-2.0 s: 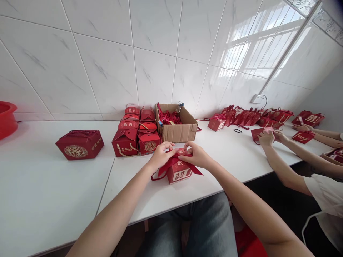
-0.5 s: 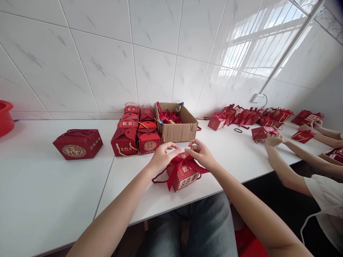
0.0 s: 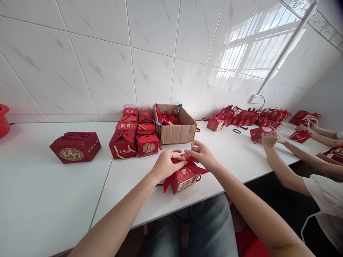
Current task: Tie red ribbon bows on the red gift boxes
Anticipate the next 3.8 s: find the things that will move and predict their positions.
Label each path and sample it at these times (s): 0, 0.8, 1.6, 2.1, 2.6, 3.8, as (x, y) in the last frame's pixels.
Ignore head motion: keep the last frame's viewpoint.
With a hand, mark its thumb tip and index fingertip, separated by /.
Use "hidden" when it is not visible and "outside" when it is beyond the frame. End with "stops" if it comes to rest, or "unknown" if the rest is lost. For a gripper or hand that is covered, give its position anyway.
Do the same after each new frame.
red gift box with cream label and bow: (183, 176) (183, 175) (182, 174) (182, 174) (183, 172) (190, 170)
left hand: (186, 161)/(187, 161) (184, 156)/(184, 157) (180, 151)/(175, 159) (180, 153)/(176, 157) (168, 154)/(165, 155) (171, 184)/(169, 199)
right hand: (185, 150)/(193, 149) (190, 147)/(194, 149) (180, 159)/(181, 161) (181, 161)/(181, 162) (198, 151)/(193, 151) (179, 188)/(203, 168)

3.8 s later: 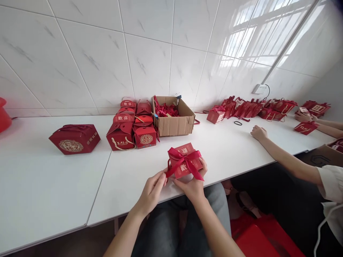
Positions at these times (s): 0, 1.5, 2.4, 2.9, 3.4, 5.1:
red gift box with cream label and bow: (185, 161) (189, 160) (188, 160) (189, 160) (192, 160) (214, 120)
left hand: (165, 174)/(164, 187) (186, 184)/(187, 193) (181, 176)/(174, 178) (177, 176)/(167, 175) (161, 176)/(154, 178) (91, 140)/(48, 135)
right hand: (174, 177)/(199, 158) (177, 174)/(203, 160) (179, 173)/(203, 160) (178, 170)/(207, 157) (181, 172)/(213, 156) (209, 155)/(217, 152)

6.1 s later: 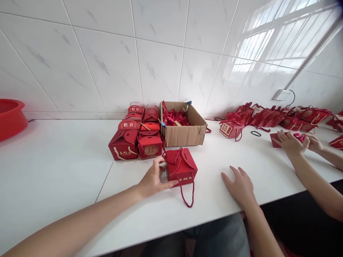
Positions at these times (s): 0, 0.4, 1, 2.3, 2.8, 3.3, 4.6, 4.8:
dark red gift box with gold emblem: (181, 167) (176, 170) (178, 175) (178, 177) (179, 177) (169, 169) (167, 162) (168, 162)
red satin ribbon: hidden hidden hidden (187, 113) (205, 129) (243, 165) (192, 183) (190, 183)
left hand: (175, 181)/(167, 161) (172, 194)/(161, 147) (164, 159)/(161, 171) (163, 159)/(163, 159) (155, 158)/(152, 152) (166, 178)/(157, 150) stops
right hand: (223, 171)/(228, 167) (208, 106)/(203, 105) unknown

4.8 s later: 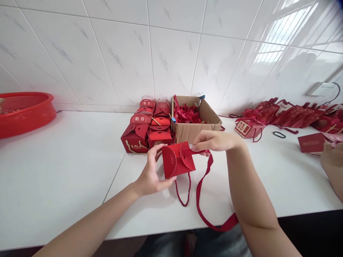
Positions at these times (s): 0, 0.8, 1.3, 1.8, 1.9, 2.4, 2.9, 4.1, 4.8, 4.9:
dark red gift box with gold emblem: (177, 160) (179, 162) (179, 165) (181, 170) (181, 170) (177, 167) (173, 169) (177, 168) stops
red satin ribbon: (200, 186) (196, 191) (196, 190) (197, 198) (197, 198) (190, 188) (193, 182) (191, 191) (187, 156) (184, 155)
left hand: (174, 177)/(164, 147) (173, 178)/(166, 148) (172, 180)/(166, 148) (174, 184)/(170, 149) (174, 185)/(170, 149) (170, 170)/(162, 161) (156, 154)/(153, 150) (158, 126)/(158, 132) (152, 88)/(151, 104) (154, 88)/(157, 103)
right hand: (192, 151)/(207, 156) (183, 156)/(178, 147) (190, 159)/(186, 157) (193, 163)/(192, 165) (194, 163)/(193, 166) (193, 135)/(187, 132) (170, 149)/(171, 144) (201, 185)/(197, 193) (234, 156)/(230, 151) (238, 135)/(232, 136)

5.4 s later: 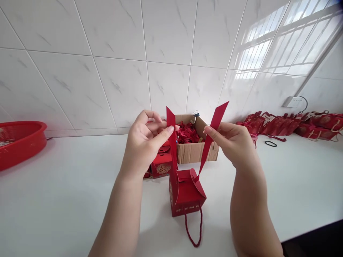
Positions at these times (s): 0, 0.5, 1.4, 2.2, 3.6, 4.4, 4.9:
red satin ribbon: (188, 178) (191, 181) (193, 180) (193, 184) (184, 152) (188, 142) (192, 158)
left hand: (175, 129)/(167, 122) (175, 126)/(169, 121) (180, 124)/(175, 121) (178, 125)/(175, 122) (183, 144)/(194, 151) (183, 143)/(188, 145) (160, 148)/(160, 149)
right hand: (204, 131)/(212, 144) (217, 129)/(209, 129) (233, 122)/(218, 117) (227, 122)/(215, 118) (196, 152)/(191, 158) (199, 141)/(192, 148) (226, 151)/(217, 154)

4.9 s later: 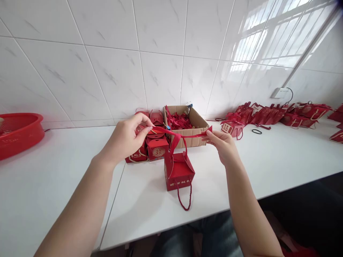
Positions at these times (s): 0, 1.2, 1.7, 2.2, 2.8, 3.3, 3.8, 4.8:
dark red gift box with gold emblem: (178, 171) (177, 170) (176, 170) (180, 172) (178, 176) (179, 176) (182, 177) (185, 178)
red satin ribbon: (179, 137) (176, 162) (175, 160) (180, 165) (182, 168) (183, 169) (184, 169) (190, 160)
left hand: (152, 128)/(152, 129) (122, 167)/(121, 161) (124, 168)/(124, 163) (179, 169)/(175, 157) (175, 166)/(169, 172) (173, 167)/(168, 173) (174, 169)/(179, 169) (182, 165)/(186, 166)
right hand: (207, 131)/(202, 135) (226, 167)/(224, 170) (221, 163)/(220, 166) (188, 161)/(186, 156) (191, 166)/(198, 174) (195, 164)/(196, 173) (198, 170)/(203, 174) (200, 158)/(192, 152)

